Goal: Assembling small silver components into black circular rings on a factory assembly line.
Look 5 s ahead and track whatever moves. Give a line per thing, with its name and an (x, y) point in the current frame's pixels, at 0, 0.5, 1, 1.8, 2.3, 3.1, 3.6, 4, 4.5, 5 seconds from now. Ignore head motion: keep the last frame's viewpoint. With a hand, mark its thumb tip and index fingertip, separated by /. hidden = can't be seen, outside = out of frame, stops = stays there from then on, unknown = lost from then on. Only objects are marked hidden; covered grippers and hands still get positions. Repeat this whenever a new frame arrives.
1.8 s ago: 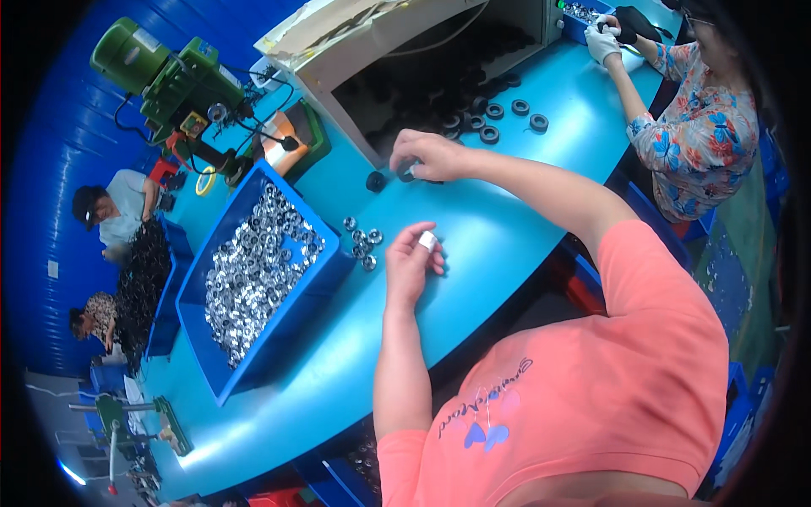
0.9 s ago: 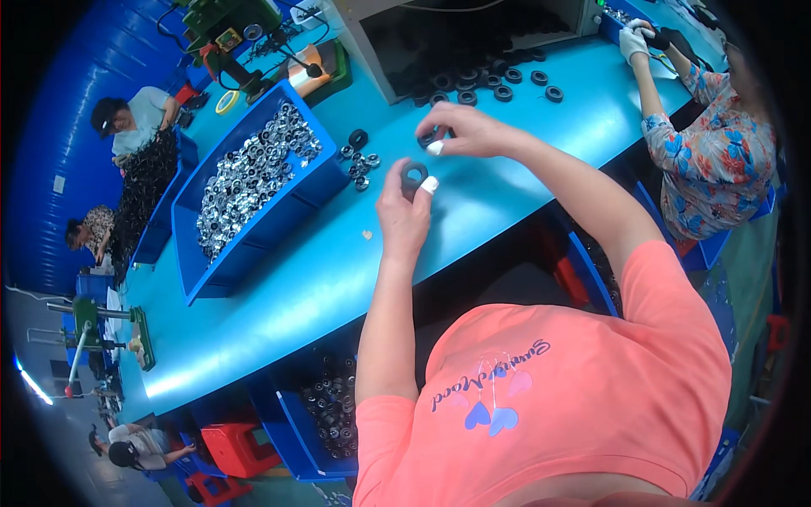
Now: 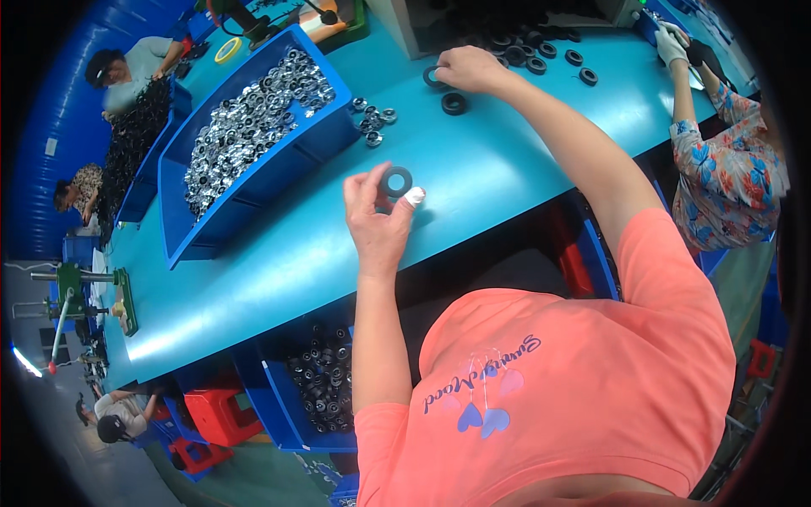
black rubber ring: (397, 183) (390, 181) (385, 183) (348, 190) (350, 190) (354, 189) (349, 190) (362, 178) (367, 177) (359, 180)
black rubber ring: (436, 77) (408, 65) stops
small silver hub: hidden (389, 114) (406, 122) (383, 129) (383, 150) (384, 163) (384, 164) (390, 174) (394, 167) (391, 164)
left hand: (422, 191)/(392, 167) (413, 189)/(384, 165) (407, 190)/(379, 167) (322, 192)/(354, 170) (323, 191)/(356, 171) (328, 192)/(355, 171) (326, 195)/(346, 170) (362, 186)/(361, 180) (371, 190)/(368, 185) (360, 190)/(361, 183)
right hand: (440, 75)/(444, 69) (403, 130)/(390, 115) (406, 132)/(401, 121) (389, 138)/(378, 123) (391, 162)/(380, 149) (392, 183)/(380, 160) (394, 182)/(379, 164) (385, 194)/(374, 185) (385, 191)/(382, 189) (386, 187)/(372, 178)

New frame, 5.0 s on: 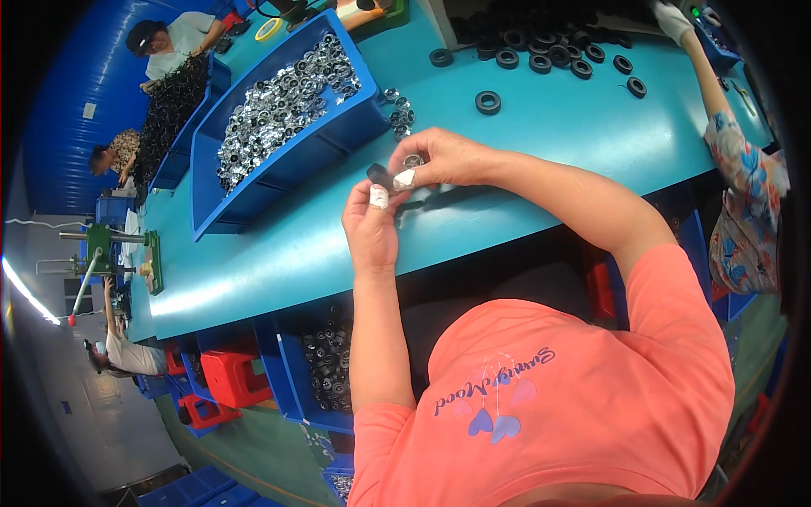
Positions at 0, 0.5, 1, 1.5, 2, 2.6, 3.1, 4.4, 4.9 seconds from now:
black rubber ring: (379, 176) (385, 177) (388, 180) (380, 187) (384, 185) (391, 180) (400, 179) (397, 185) hidden
small silver hub: (412, 162) (397, 168) (398, 176) (381, 187) (384, 185) (393, 180) (401, 179) (397, 183) hidden
left hand: (378, 187)/(381, 179) (387, 188)/(384, 182) (398, 184)/(391, 163) (385, 187)/(379, 172) (381, 183)/(378, 164) (410, 189)/(382, 158) (407, 192)/(385, 161) (416, 192)/(392, 169) (323, 377)/(304, 360)
right hand: (403, 187)/(392, 175) (407, 183)/(391, 165) (408, 186)/(397, 169) (409, 199)/(388, 185) (408, 189)/(388, 180) (403, 180)/(394, 175) (408, 184)/(401, 177) (406, 168)/(394, 173) (442, 69)/(430, 56)

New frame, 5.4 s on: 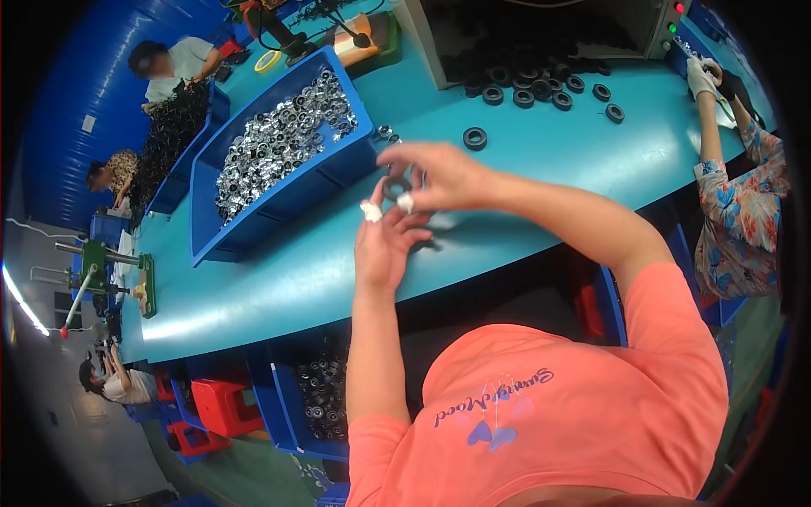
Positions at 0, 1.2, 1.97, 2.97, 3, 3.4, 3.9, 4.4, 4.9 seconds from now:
black rubber ring: (397, 189) (398, 219) (382, 211) (383, 210) (382, 210) (385, 211) (387, 209) (389, 212) (395, 207)
small silver hub: (384, 131) (386, 137) (398, 153) (400, 175) (400, 178) (389, 204) (388, 204) (397, 205) (397, 205)
left hand: (370, 204)/(392, 184) (373, 207)/(399, 196) (354, 209)/(382, 203) (358, 213)/(381, 204) (358, 212)/(381, 204) (360, 211)/(378, 198) (366, 207)/(381, 193) (370, 208)/(376, 189) (392, 204)/(390, 188)
right hand: (409, 203)/(388, 164) (390, 144)/(391, 128) (396, 145)/(388, 148) (410, 180)/(395, 170) (409, 183)/(396, 172) (399, 219)/(386, 197) (400, 220)/(391, 202) (401, 215)/(392, 196) (405, 209)/(397, 195)

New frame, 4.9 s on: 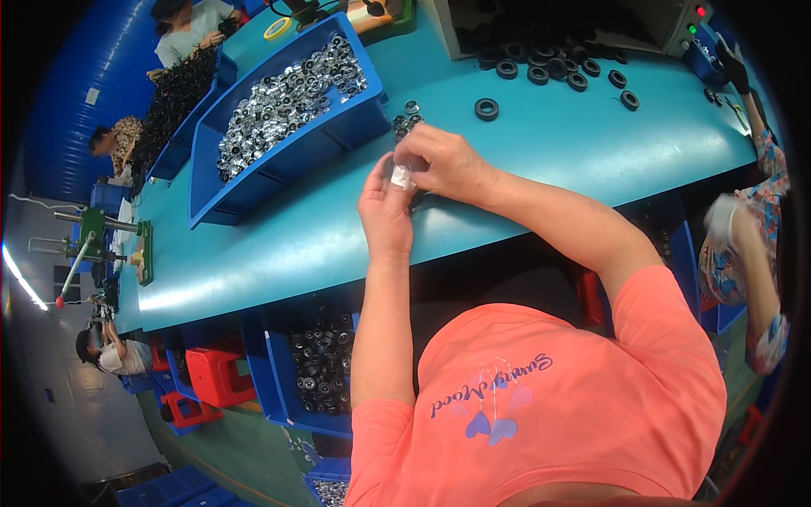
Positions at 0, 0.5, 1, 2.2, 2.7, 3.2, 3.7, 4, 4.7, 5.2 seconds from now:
black rubber ring: (398, 171) (384, 178) (391, 173) (397, 179) (394, 181) (397, 180) (395, 183) (394, 187) (397, 192) hidden
small silver hub: (400, 171) (384, 178) (391, 174) (398, 179) (396, 180) (398, 180) (396, 183) (394, 187) (397, 192) hidden
left hand: (395, 169)/(394, 154) (384, 171)/(382, 158) (385, 171)/(389, 157) (408, 192)/(389, 163) (408, 192)/(389, 165) (408, 190)/(387, 164) (412, 191)/(390, 165) (413, 193)/(390, 171) (420, 199)/(394, 179) (312, 371)/(292, 350)
right hand: (408, 175)/(401, 160) (406, 193)/(388, 178) (402, 187)/(389, 169) (397, 183)/(387, 170) (402, 180)/(385, 154) (399, 184)/(387, 161) (400, 173)/(386, 163) (402, 166)/(386, 160) (402, 178)/(387, 177) (482, 121)/(476, 90)

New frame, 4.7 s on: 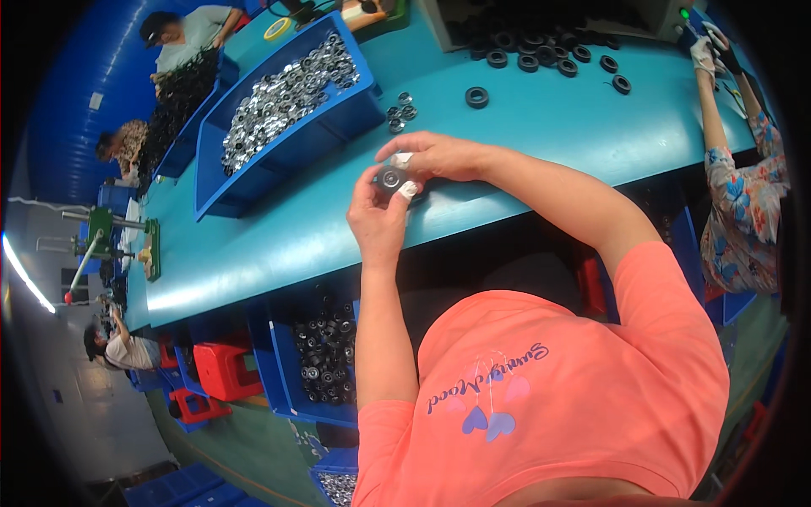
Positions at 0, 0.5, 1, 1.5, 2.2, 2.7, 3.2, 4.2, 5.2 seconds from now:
black rubber ring: (476, 96) (476, 96) (400, 176) (396, 184) (387, 187) (384, 188) (382, 186) (377, 184) (372, 161)
small silver hub: (404, 98) (404, 98) (404, 98) (402, 103) (418, 104) (423, 108) (402, 101) (396, 132) (386, 159)
left hand: (412, 184)/(387, 166) (314, 357)/(294, 336) (367, 174)/(395, 150) (365, 178)/(391, 157) (354, 186)/(380, 180) (350, 185)/(380, 182) (350, 186)/(375, 173) (358, 188)/(368, 163) (367, 167)/(370, 162)
right hand: (394, 164)/(381, 164) (472, 109)/(466, 80) (412, 189)/(382, 148) (406, 108)/(396, 94) (415, 125)/(411, 105) (427, 114)/(414, 103) (400, 105)/(396, 98) (411, 137)/(386, 131) (384, 167)/(381, 168)

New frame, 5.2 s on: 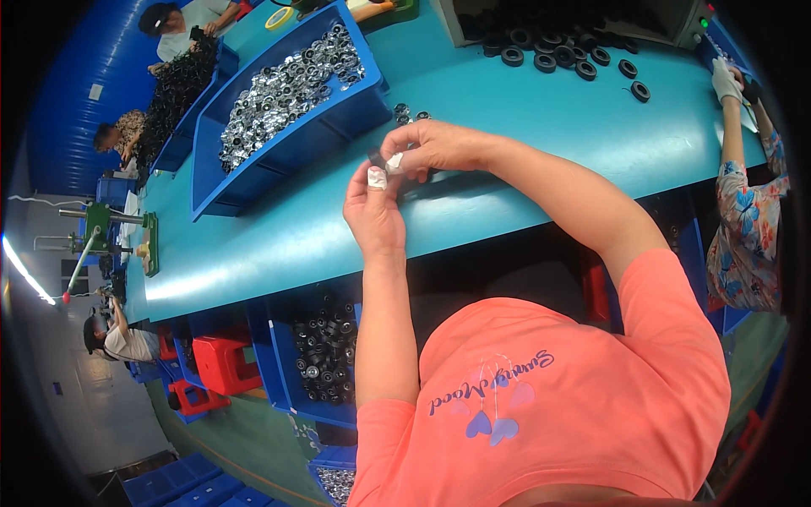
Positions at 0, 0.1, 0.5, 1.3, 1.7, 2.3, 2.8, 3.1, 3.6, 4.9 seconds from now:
black rubber ring: (378, 161) (378, 161) (373, 164) (375, 168) (379, 169) (372, 180) (371, 176) (379, 166) (387, 171) (382, 174)
small silver hub: (394, 162) (393, 162) (392, 151) (382, 161) (382, 165) (373, 180) (372, 176) (379, 166) (387, 172) (382, 174)
left hand: (373, 170)/(376, 164) (374, 170)/(377, 164) (371, 175)/(373, 167) (369, 178)/(371, 160) (371, 175)/(373, 154) (374, 178)/(372, 162) (372, 173)/(368, 160) (391, 172)/(365, 151) (387, 173)/(381, 159) (389, 181)/(371, 165)
right hand: (392, 171)/(389, 172) (394, 172)/(390, 169) (400, 169)/(384, 154) (394, 177)/(395, 164) (397, 176)/(397, 168) (395, 186)/(378, 173) (397, 184)/(374, 171) (399, 169)/(380, 164) (395, 175)/(390, 169) (390, 166)/(373, 164)

